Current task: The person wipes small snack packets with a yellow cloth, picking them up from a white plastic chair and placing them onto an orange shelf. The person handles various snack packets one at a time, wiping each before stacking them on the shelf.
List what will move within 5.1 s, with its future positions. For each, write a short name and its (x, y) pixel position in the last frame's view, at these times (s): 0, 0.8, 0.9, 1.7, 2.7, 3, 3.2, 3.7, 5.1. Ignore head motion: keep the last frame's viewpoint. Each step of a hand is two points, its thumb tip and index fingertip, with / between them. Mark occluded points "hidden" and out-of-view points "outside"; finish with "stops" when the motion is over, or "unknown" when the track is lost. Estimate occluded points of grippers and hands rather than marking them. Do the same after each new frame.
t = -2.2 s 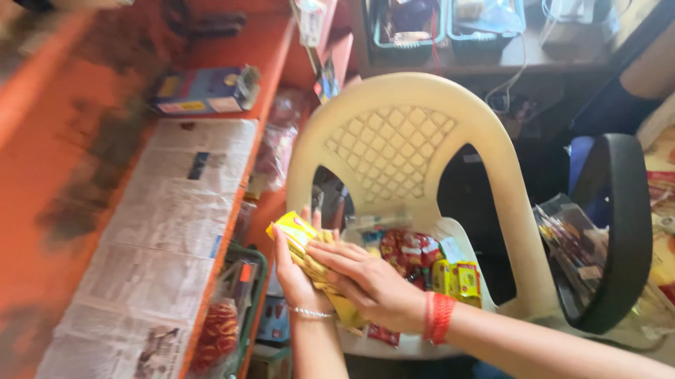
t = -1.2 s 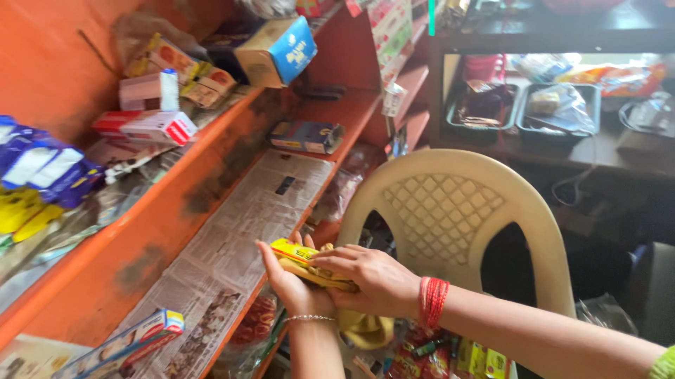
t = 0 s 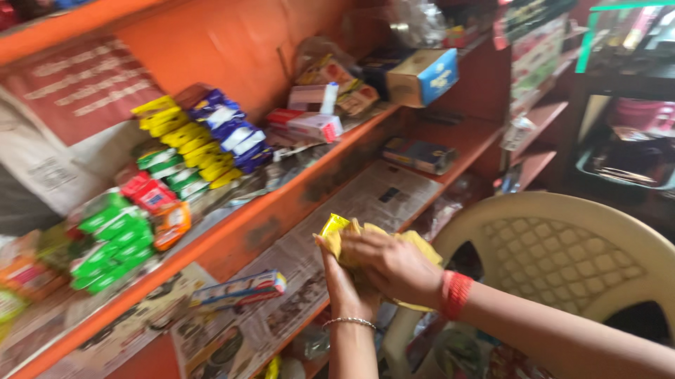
yellow cloth: (406, 258) (334, 268) (314, 263) (108, 378) outside outside outside outside (193, 308)
small yellow packet: (336, 227) (279, 209) (258, 214) (4, 363) outside outside outside outside hidden
left hand: (312, 239)/(350, 220) (270, 230)/(306, 205) (249, 233)/(290, 208) outside/(6, 324) (8, 349)/outside outside outside outside (154, 248)/(135, 230)
right hand: (363, 272)/(341, 250) (308, 239)/(283, 221) (288, 258)/(261, 240) (45, 322)/outside (34, 335)/(10, 331) (31, 336)/(6, 333) (30, 334)/(7, 330) (30, 334)/(6, 331) (160, 263)/(124, 244)

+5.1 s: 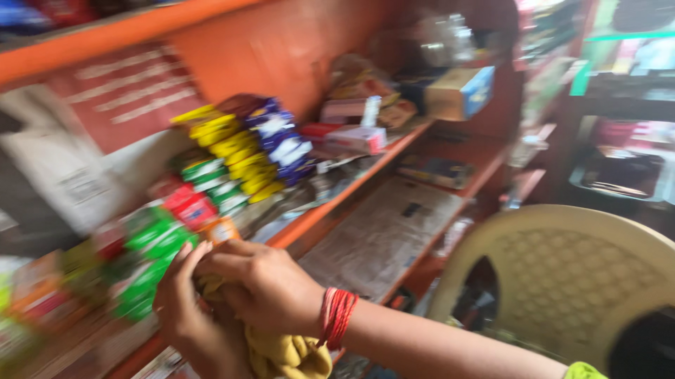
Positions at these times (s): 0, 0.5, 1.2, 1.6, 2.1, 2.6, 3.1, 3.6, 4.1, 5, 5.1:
yellow cloth: (276, 342) (452, 261) (523, 274) (522, 296) (534, 333) (534, 336) (530, 338) (520, 306) (484, 279) (413, 298) (429, 334)
small yellow packet: hidden hidden (572, 307) (572, 307) (572, 307) (557, 303) (548, 300) (546, 270) (568, 280) (436, 263) (431, 271)
left hand: (221, 272)/(200, 249) (419, 201)/(414, 175) (500, 241)/(503, 224) (501, 281)/(502, 272) (520, 339)/(520, 331) (515, 350)/(497, 342) (513, 330)/(525, 331) (509, 299)/(527, 300) (479, 300)/(485, 296) (385, 270)/(405, 245) (362, 275)/(392, 246)
right hand: (233, 289)/(194, 267) (428, 212)/(412, 189) (514, 250)/(502, 233) (525, 291)/(519, 278) (543, 331)/(541, 323) (540, 331)/(544, 327) (533, 321)/(528, 319) (528, 290)/(529, 283) (496, 264)/(494, 259) (420, 271)/(424, 252) (431, 306)/(421, 281)

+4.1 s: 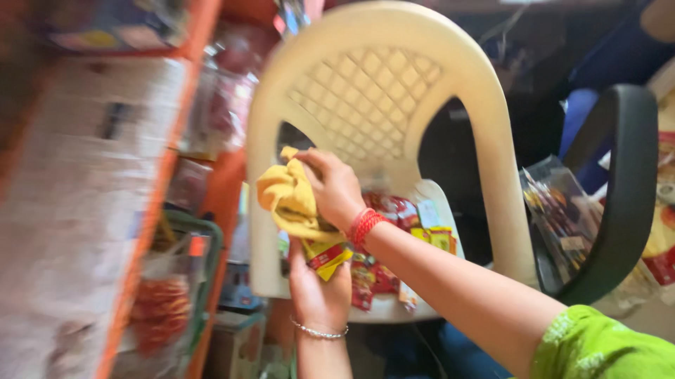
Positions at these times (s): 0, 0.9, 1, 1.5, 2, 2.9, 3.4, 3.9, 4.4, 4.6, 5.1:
yellow cloth: (292, 198) outside outside outside hidden hidden hidden hidden hidden hidden hidden
left hand: (293, 236)/(307, 216) outside outside unknown
right hand: (299, 168)/(298, 158) outside outside outside unknown

